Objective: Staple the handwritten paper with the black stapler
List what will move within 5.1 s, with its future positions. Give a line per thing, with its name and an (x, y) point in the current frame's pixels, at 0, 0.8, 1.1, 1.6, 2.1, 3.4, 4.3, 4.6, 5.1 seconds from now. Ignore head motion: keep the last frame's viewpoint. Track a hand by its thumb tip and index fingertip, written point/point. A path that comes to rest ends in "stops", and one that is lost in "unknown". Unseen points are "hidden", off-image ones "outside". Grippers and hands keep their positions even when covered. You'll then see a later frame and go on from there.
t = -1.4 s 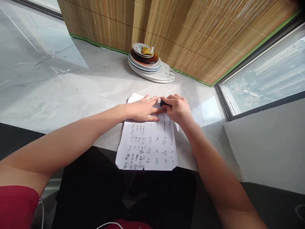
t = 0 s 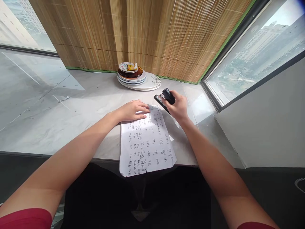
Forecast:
black stapler: (165, 99) (163, 102) (162, 102) (162, 102) (162, 102) (170, 119) (170, 119) (170, 119) (154, 117)
handwritten paper: (145, 139) (145, 139) (145, 139) (145, 139) (145, 139) (165, 136) (136, 136) (159, 135) (159, 135)
left hand: (146, 117)/(151, 114) (146, 117)/(152, 113) (146, 118)/(152, 111) (146, 117)/(151, 111) (146, 118)/(149, 112) (128, 87)/(128, 89) (107, 75)/(107, 86) (140, 107)/(140, 106) (143, 112)/(146, 111)
right hand: (163, 98)/(164, 97) (160, 101)/(161, 101) (159, 102)/(160, 100) (158, 102)/(161, 101) (160, 103)/(164, 103) (169, 110)/(172, 102) (136, 105)/(137, 100) (153, 107)/(154, 101) (152, 120)/(157, 115)

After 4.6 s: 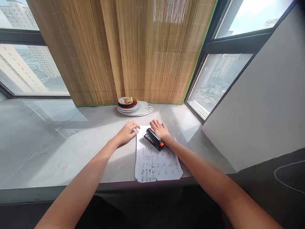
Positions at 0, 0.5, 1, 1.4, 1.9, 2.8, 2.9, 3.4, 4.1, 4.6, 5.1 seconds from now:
black stapler: (154, 139) (151, 136) (153, 132) (153, 132) (152, 132) (147, 125) (149, 122) (150, 136) stops
left hand: (138, 129)/(139, 129) (142, 134)/(144, 132) (140, 133)/(142, 132) (130, 120)/(132, 120) (126, 116)/(132, 118) (133, 122)/(138, 122) (133, 123)/(137, 123) (139, 122)/(141, 123) (142, 126)/(141, 130) (131, 126)/(133, 122) (129, 125)/(131, 124)
right hand: (150, 128)/(150, 122) (149, 140)/(153, 134) (156, 130)/(151, 126) (162, 132)/(160, 127) (158, 126)/(154, 122) (151, 127)/(145, 127) (153, 124)/(148, 122) (148, 139)/(146, 134) (147, 136)/(141, 128) (166, 123)/(163, 119) (168, 123)/(164, 119)

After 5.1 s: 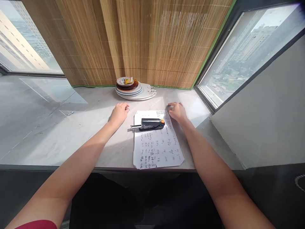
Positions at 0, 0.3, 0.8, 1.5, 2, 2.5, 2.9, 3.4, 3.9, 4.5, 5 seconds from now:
black stapler: (152, 124) (152, 124) (151, 124) (153, 116) (152, 116) (153, 117) (154, 116) (150, 122) (167, 110) (158, 115) (159, 113)
handwritten paper: (156, 140) (156, 140) (156, 140) (156, 140) (156, 140) (156, 140) (156, 140) (156, 140) (147, 141) (146, 151) (144, 148)
left hand: (128, 111)/(130, 109) (128, 110)/(131, 109) (130, 105)/(132, 106) (140, 115)/(140, 112) (142, 118)/(143, 116) (141, 119)/(143, 118) (141, 120)/(140, 116) (143, 123)/(146, 115) (142, 120)/(146, 119) (146, 130)/(155, 124) (147, 129)/(154, 124)
right hand: (171, 110)/(168, 106) (171, 109)/(167, 105) (150, 126)/(147, 119) (153, 119)/(151, 113) (152, 120)/(149, 114) (152, 120)/(149, 114) (153, 120)/(150, 114) (149, 123)/(145, 118) (166, 112)/(164, 108) (155, 118)/(151, 115) (155, 114)/(153, 113)

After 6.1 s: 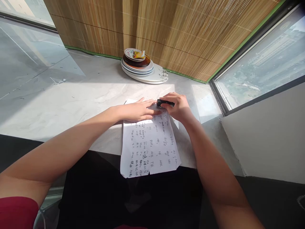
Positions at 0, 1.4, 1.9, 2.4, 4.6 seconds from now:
black stapler: (165, 104) (169, 96) (167, 110) (169, 113) (153, 108)
handwritten paper: (149, 138) (149, 138) (163, 134) (145, 131) (145, 131)
left hand: (152, 119)/(160, 114) (141, 87)/(145, 90) (136, 82)/(137, 90) unknown
right hand: (162, 103)/(157, 103) (165, 102)/(172, 102) (162, 117)/(168, 114) (173, 100)/(173, 99) (151, 115)/(153, 110)

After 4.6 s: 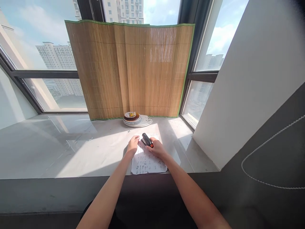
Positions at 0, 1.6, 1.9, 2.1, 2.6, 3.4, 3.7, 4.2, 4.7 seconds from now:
right hand: (147, 145)/(148, 142) (152, 142)/(147, 143) (152, 140)/(152, 138) (151, 143)/(152, 140) (144, 147)/(140, 146) (159, 130)/(159, 130) (158, 127)/(157, 130) (154, 127)/(155, 130) (148, 144)/(146, 141)

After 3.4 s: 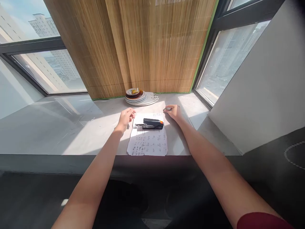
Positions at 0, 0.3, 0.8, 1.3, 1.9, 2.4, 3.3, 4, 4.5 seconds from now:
black stapler: (152, 124) (152, 124) (152, 124) (151, 122) (155, 115) (155, 115) (158, 113) (151, 119) (165, 112)
left hand: (133, 109)/(133, 112) (133, 112)/(134, 109) (134, 107)/(135, 108) (140, 104)/(141, 106) (147, 112)/(148, 112) (148, 116)/(148, 116) (145, 116)/(146, 114) (145, 111)/(147, 112) (152, 121)/(156, 117)
right hand: (165, 109)/(165, 108) (164, 105)/(163, 108) (159, 105)/(160, 109) (151, 124)/(149, 121) (155, 116)/(153, 114) (156, 117)/(153, 114) (157, 115)/(155, 112) (151, 120)/(149, 116) (165, 113)/(162, 110)

